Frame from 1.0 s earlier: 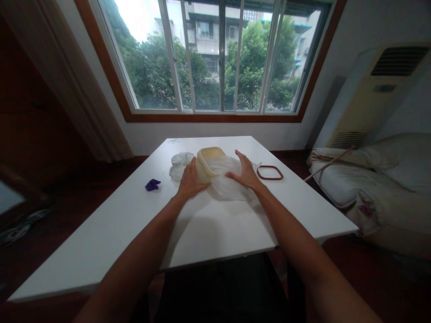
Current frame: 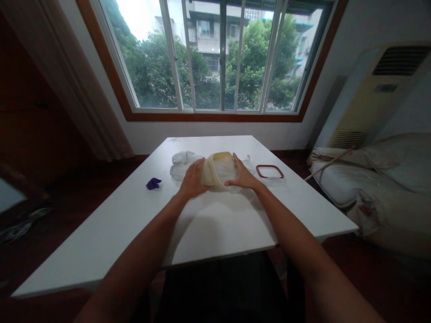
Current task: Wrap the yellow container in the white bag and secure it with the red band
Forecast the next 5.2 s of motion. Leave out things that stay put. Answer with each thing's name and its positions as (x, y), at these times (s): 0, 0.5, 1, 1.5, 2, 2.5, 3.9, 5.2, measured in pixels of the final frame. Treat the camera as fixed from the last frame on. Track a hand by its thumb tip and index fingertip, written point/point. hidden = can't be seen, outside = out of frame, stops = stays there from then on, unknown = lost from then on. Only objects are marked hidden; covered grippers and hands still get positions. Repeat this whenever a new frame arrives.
yellow plastic container: (216, 170) (215, 167) (207, 164) (196, 163) (191, 160) stops
white plastic bag: (228, 173) (230, 178) (241, 165) (242, 167) (232, 177) (230, 182) (223, 178) (223, 174)
left hand: (210, 185)/(203, 160) (210, 184)/(201, 158) (207, 183)/(193, 157) (203, 177)/(178, 160) (207, 169)/(200, 162) (210, 182)/(215, 173) (216, 179)/(215, 171) (196, 180)/(202, 174)
right hand: (226, 185)/(235, 152) (226, 181)/(231, 163) (253, 157)/(250, 160) (253, 157)/(250, 160) (227, 173)/(231, 173) (226, 179)/(225, 174) (222, 186)/(223, 164) (237, 177)/(235, 173)

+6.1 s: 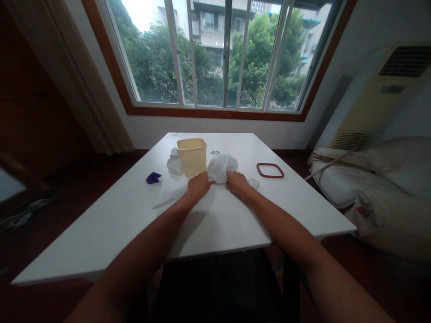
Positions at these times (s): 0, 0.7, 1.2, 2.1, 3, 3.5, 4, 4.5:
left hand: (215, 181)/(208, 179) (219, 170)/(223, 168) (221, 186)/(216, 184) (216, 177)/(217, 172) (219, 182)/(222, 172) (221, 182)/(226, 167) (220, 176)/(220, 178) (222, 179)/(223, 180)
right hand: (229, 182)/(227, 178) (215, 183)/(219, 184) (226, 183)/(217, 181) (223, 174)/(222, 177) (222, 170)/(221, 173) (225, 169)/(224, 173) (227, 173)/(224, 167) (229, 163)/(222, 169)

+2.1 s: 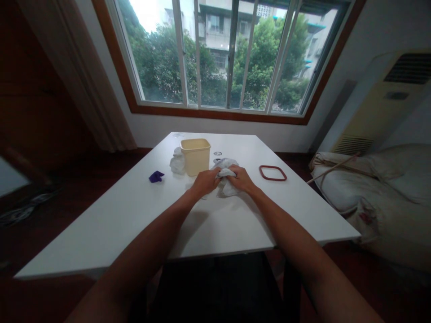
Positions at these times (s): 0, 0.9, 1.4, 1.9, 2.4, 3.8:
left hand: (219, 178)/(220, 173) (222, 183)/(226, 174) (224, 183)/(230, 168) (223, 177)/(224, 179) (226, 180)/(227, 181) (218, 168)/(219, 173)
right hand: (226, 175)/(225, 178) (226, 172)/(224, 174) (228, 170)/(227, 174) (231, 174)/(227, 168) (233, 164)/(225, 170) (238, 159)/(237, 168)

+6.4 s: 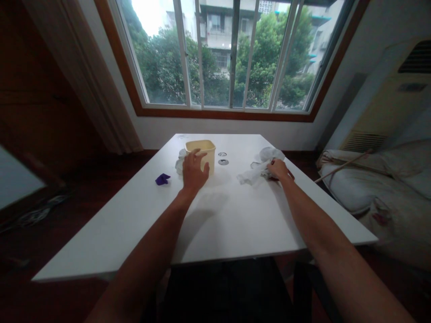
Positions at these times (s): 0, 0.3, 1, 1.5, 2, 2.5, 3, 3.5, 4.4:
yellow plastic container: (203, 156) (202, 158) (205, 158) (231, 162) stops
purple cloth: (162, 179) (162, 179) (162, 179) (162, 179) (192, 179) (223, 178) (232, 182) stops
left hand: (209, 164)/(207, 154) (205, 164)/(190, 147) (204, 166)/(191, 156) (224, 176)/(218, 162) unknown
right hand: (269, 164)/(270, 163) (256, 162)/(257, 158) (240, 173)/(239, 170) (236, 170)/(240, 162) (239, 170)/(245, 173) (232, 182)/(231, 177) (235, 176)/(238, 180) (234, 176)/(238, 179) (238, 177)/(239, 178)

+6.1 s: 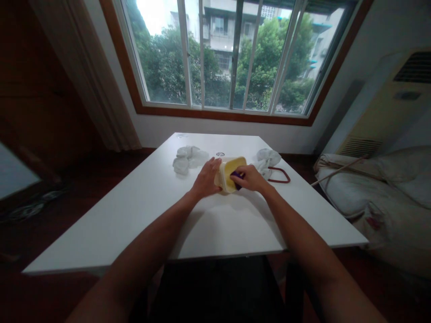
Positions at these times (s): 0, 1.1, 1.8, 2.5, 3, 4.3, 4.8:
purple cloth: (238, 179) hidden hidden hidden hidden (236, 166) (230, 184)
left hand: (224, 186)/(221, 161) (225, 187)/(228, 167) (227, 187)/(228, 166) (229, 186)/(226, 163) stops
right hand: (234, 176)/(239, 179) (224, 192)/(222, 190) (226, 192)/(226, 191) (228, 186)/(226, 190) (226, 180)/(226, 184) (238, 169)/(233, 163) (230, 187)/(234, 195)

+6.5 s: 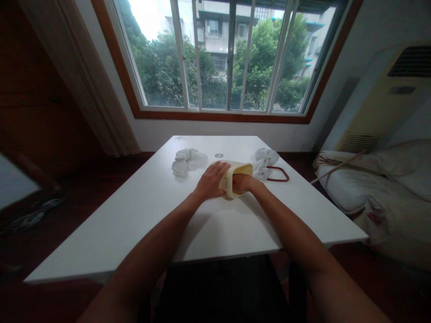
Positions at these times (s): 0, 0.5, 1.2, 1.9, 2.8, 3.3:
yellow plastic container: (233, 178) (230, 174) (224, 168) (215, 165) (225, 161) (225, 161)
purple cloth: (233, 173) (233, 172) (230, 177) (235, 166) (240, 164) (240, 164)
left hand: (226, 189)/(230, 166) (224, 185)/(224, 162) (223, 183)/(214, 157) (218, 177)/(204, 159) (211, 174)/(208, 167) (204, 174)/(199, 180)
right hand: (230, 187)/(225, 180) (232, 183)/(230, 180) (242, 178)/(232, 178) (239, 169)/(235, 161) (231, 176)/(230, 173) (228, 182)/(224, 173)

